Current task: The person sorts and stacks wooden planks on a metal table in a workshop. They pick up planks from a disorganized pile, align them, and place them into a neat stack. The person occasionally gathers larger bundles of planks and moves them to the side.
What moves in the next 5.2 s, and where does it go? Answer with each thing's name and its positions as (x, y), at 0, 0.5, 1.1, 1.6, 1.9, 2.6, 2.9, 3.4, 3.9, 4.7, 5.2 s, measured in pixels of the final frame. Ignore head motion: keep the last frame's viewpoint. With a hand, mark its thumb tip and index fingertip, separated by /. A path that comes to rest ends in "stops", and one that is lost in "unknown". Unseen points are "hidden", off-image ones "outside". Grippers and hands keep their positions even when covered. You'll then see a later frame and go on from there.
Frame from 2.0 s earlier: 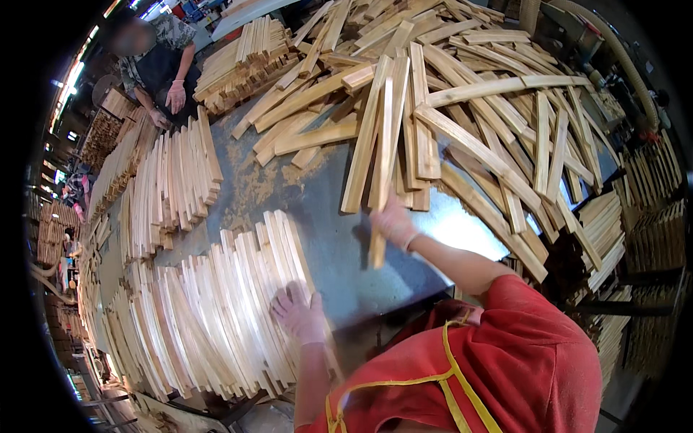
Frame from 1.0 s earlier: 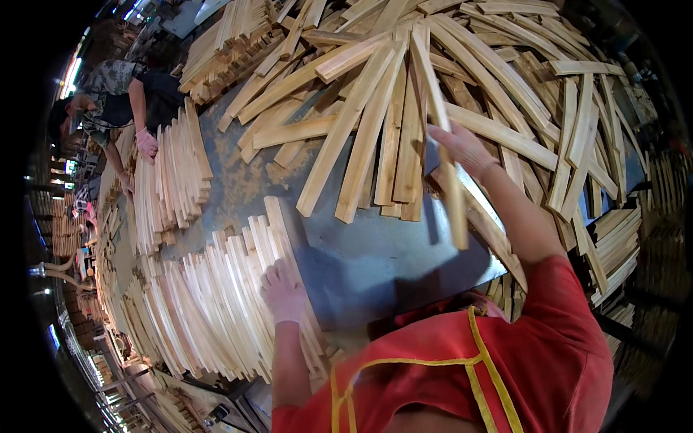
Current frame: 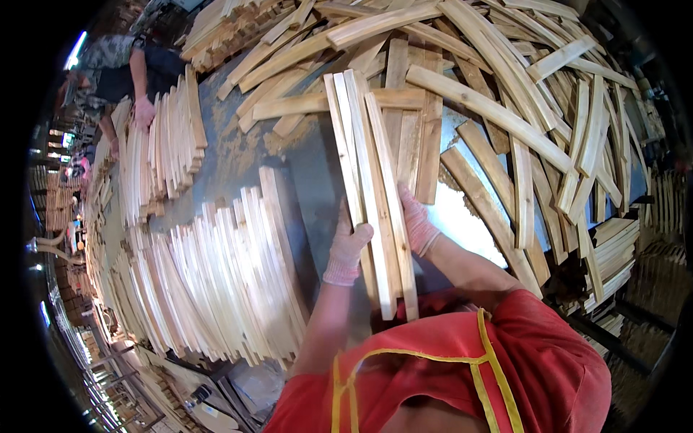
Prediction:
curved wooden plank: (393, 200) (318, 251) (348, 237) (321, 239) (321, 239) hidden hidden hidden hidden hidden hidden
small bunch of pale planks: (363, 189) (295, 253) (296, 247) (296, 247) (296, 247) hidden hidden hidden hidden hidden hidden
curved wooden plank: hidden hidden (478, 152) (478, 152) (475, 136) (397, 257) (334, 276) (361, 224) (312, 187) hidden hidden
wide bundle of aligned planks: hidden hidden hidden hidden hidden (295, 276) (299, 283) (320, 258) (286, 221) (164, 149) (164, 149)
left hand: (368, 226)/(347, 196) (338, 288)/(298, 273) (338, 302)/(311, 275) (320, 298)/(287, 291) (318, 293)/(290, 284) (345, 286)/(344, 283) (281, 338)/(269, 338) (327, 337)/(329, 329) (309, 306)/(277, 290) (156, 204)/(159, 203) (244, 148)/(249, 136)
right hand: (398, 182)/(377, 192) (319, 268)/(320, 261) (350, 256)/(362, 243) (357, 237)/(344, 202) (486, 153)/(487, 124) (405, 248)/(409, 218) (343, 273)/(351, 240) (370, 236)/(372, 212) (343, 214)/(344, 199) (203, 146)/(208, 132) (323, 221)/(326, 194)

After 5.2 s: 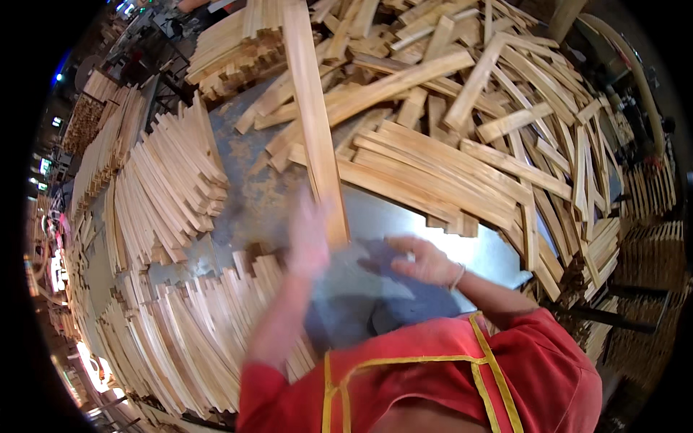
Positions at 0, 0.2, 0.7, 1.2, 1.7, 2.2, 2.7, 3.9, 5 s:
small bunch of tan planks: (428, 173) (417, 172) (407, 220) (376, 285) (329, 319) (301, 330) (301, 330) hidden hidden
tan wooden plank: hidden hidden hidden hidden (529, 199) (530, 192) (525, 202) (523, 216) (501, 225)
few flat wooden planks: hidden hidden hidden hidden (453, 172) (453, 172) (453, 173) (339, 337) (357, 334)
left hand: (317, 196)/(314, 181) (315, 72)/(308, 66) (380, 227)/(377, 224) (386, 321)/(385, 313) (362, 356)/(336, 345) (377, 311)/(354, 291) (445, 214)/(420, 185) (387, 368)/(356, 361) (448, 283)/(439, 260)
right hand: (394, 266)/(387, 239) (453, 186)/(460, 159) (433, 211)/(435, 193) (388, 284)/(394, 260) (344, 334)/(353, 319) (492, 192)/(503, 181) (522, 212)/(516, 190) (350, 353)/(346, 334) (473, 276)/(466, 248)

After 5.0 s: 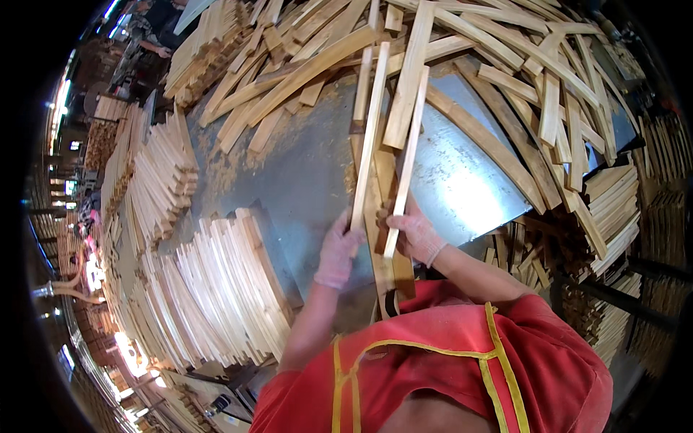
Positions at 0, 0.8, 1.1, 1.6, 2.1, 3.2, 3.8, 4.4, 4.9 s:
tan wooden plank: (407, 162) (278, 279) (271, 282) hidden hidden hidden hidden hidden hidden
pale wooden plank: (370, 139) (264, 281) (256, 282) hidden hidden hidden hidden hidden hidden
pale flat wooden plank: (409, 76) (409, 76) (409, 76) (399, 75) (387, 87) hidden hidden hidden hidden
slim wooden plank: (347, 66) (347, 66) (347, 66) (360, 43) (368, 67) (255, 193) (297, 241) hidden hidden
small bunch of curved planks: hidden hidden (488, 99) (494, 84) (495, 93) (329, 261) (287, 273) hidden hidden
pair of brown planks: (388, 222) (388, 222) (388, 222) (388, 222) (388, 222) (388, 222) (385, 225) (341, 240) (302, 258)
left hand: (363, 234)/(359, 210) (325, 324)/(300, 311) (331, 266)/(302, 247) (368, 108)/(333, 95) (361, 160)/(340, 127) (297, 243)/(283, 236) (339, 311)/(314, 292) (337, 297)/(309, 282) (352, 270)/(328, 251)
right hand: (385, 225)/(388, 195) (312, 315)/(315, 303) (338, 219)/(339, 201) (489, 67)/(500, 57) (499, 137)/(513, 107) (339, 278)/(357, 244) (388, 217)/(389, 184) (341, 270)/(352, 227) (374, 93)/(376, 77)

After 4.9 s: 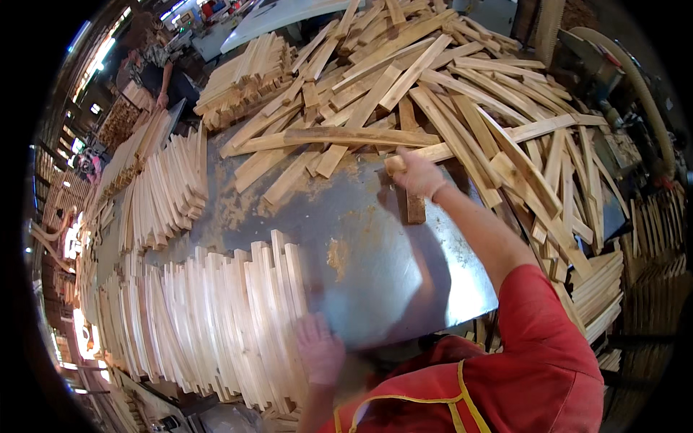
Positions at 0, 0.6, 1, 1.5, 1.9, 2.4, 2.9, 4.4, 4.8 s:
tan wooden plank: (439, 153) (352, 228) (392, 201) (301, 314) hidden hidden hidden hidden hidden
brown wooden plank: hidden (419, 163) (419, 163) (408, 208) (395, 231) (357, 251) (307, 311) hidden hidden
pale wooden plank: hidden (487, 172) (487, 172) (482, 210) (501, 145) (514, 102) hidden hidden hidden
pair of pale planks: hidden hidden hidden hidden hidden hidden hidden (398, 264) (321, 302)
left hand: (338, 335)/(320, 313) (347, 315)/(330, 299) (346, 311)/(331, 295) (410, 281)/(391, 256) (399, 287)/(391, 268) (377, 329)/(365, 315) (330, 377)/(308, 358) (322, 326)/(303, 310) (339, 337)/(319, 311)
right hand: (394, 176)/(398, 160) (420, 218)/(416, 203) (387, 271)/(397, 254) (473, 224)/(489, 194) (503, 134)/(500, 122) (431, 228)/(445, 197) (472, 151)/(468, 125) (398, 334)/(405, 297) (382, 333)/(383, 317)

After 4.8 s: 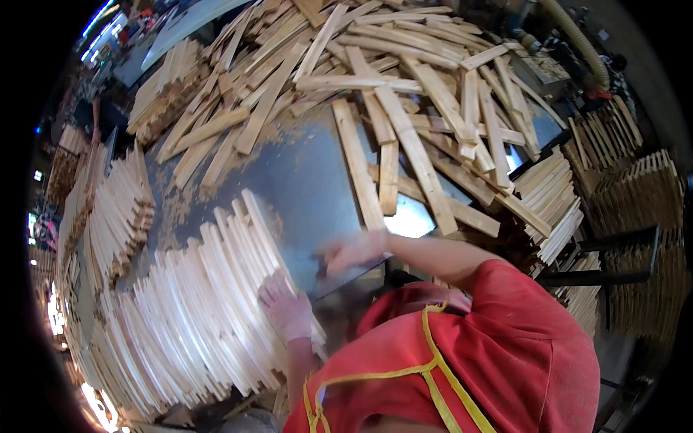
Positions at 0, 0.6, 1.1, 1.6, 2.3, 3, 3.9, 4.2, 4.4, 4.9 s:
pair of pale planks: (271, 260) (271, 246) hidden hidden hidden hidden hidden hidden hidden hidden
pale flat wooden plank: (358, 165) (360, 140) (323, 213) (277, 261) hidden hidden hidden hidden hidden hidden
broad curved wooden plank: (444, 103) (449, 108) (419, 134) (291, 249) (290, 249) hidden hidden hidden hidden hidden
long curved wooden plank: (418, 157) (418, 157) (418, 157) (418, 157) (381, 170) (319, 224) (295, 247) hidden hidden hidden
knotty pale wooden plank: hidden hidden hidden (403, 96) (399, 106) (311, 182) (307, 241) hidden hidden hidden
golden wooden plank: hidden hidden hidden hidden hidden (327, 130) (337, 149) (342, 196) (335, 212) (311, 240)
left hand: (301, 294)/(274, 273) (380, 210)/(357, 189) (338, 267)/(328, 251) (336, 303)/(305, 284) (376, 248)/(350, 223) (355, 255)/(333, 242) (345, 290)/(324, 271) (348, 288)/(324, 270) (350, 291)/(326, 272) (350, 293)/(326, 275)
right hand: (334, 271)/(333, 259) (463, 115)/(482, 108) (413, 147)/(419, 118) (325, 252)/(325, 238) (419, 107)/(414, 79) (352, 207)/(346, 191) (368, 171)/(354, 164) (383, 227)/(359, 226) (372, 257)/(349, 249) (384, 146)/(395, 126)

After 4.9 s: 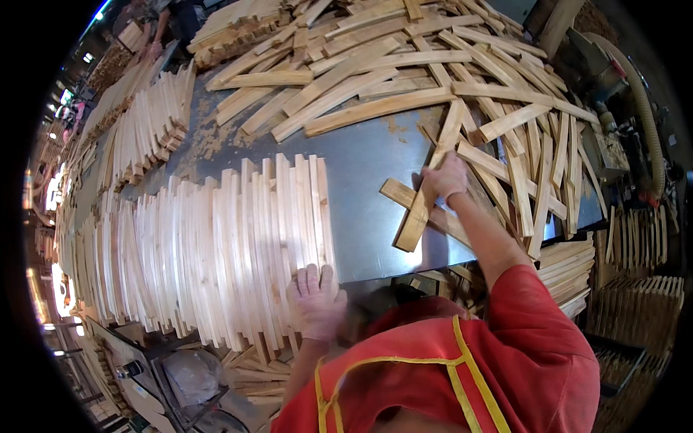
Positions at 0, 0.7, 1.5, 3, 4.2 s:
tan wooden plank: (433, 175) (330, 215) hidden hidden hidden
wide bundle of aligned planks: (290, 244) (290, 244) (311, 256) (190, 270) (189, 254)
left hand: (342, 292)/(326, 267) (349, 279)/(331, 257) (325, 337)/(321, 328) (174, 290)/(168, 272) (335, 246)/(319, 206)
right hand: (431, 163)/(449, 148) (441, 225)/(440, 192) (368, 215)/(374, 197) (243, 247)/(232, 226) (403, 184)/(399, 163)

